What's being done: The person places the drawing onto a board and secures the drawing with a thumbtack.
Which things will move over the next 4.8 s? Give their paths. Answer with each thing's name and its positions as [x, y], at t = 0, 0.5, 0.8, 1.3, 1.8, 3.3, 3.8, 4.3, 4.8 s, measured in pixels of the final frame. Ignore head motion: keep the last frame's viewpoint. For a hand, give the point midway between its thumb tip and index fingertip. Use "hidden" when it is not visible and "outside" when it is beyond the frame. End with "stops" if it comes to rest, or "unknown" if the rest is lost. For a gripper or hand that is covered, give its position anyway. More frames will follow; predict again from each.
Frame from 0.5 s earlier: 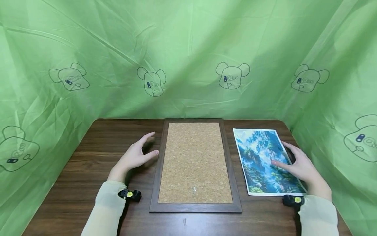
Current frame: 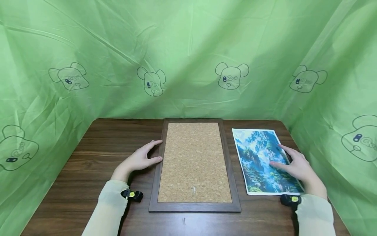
blue waterfall landscape drawing: [266, 160] [264, 162] [263, 161] [260, 159] [262, 159] [269, 150] [263, 147] stops
right hand: [277, 154] [277, 154] [275, 154] [273, 154] [278, 152] [290, 144] [283, 139] stops

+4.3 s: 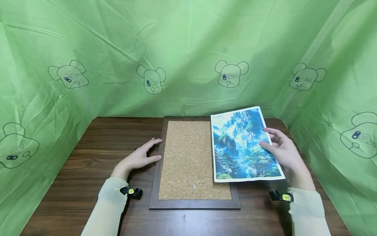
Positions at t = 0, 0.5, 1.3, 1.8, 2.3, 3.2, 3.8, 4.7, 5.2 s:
blue waterfall landscape drawing: [243, 144] [243, 144] [234, 152] [230, 155] [227, 156] [223, 157] stops
right hand: [263, 135] [263, 135] [251, 142] [249, 144] [250, 149] [245, 151] [246, 151] [249, 149] [248, 155]

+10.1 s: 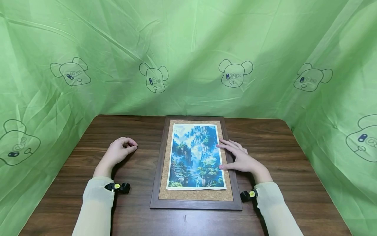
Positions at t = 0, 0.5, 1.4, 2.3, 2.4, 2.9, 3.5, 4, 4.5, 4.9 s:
small thumbtack: [138, 146] [136, 145] [135, 143] [141, 141] [144, 141] [157, 133] [179, 123] [195, 125] stops
left hand: [134, 147] [132, 145] [130, 142] [137, 141] [140, 141] [153, 133] [177, 124] [193, 125] [194, 127] [195, 129]

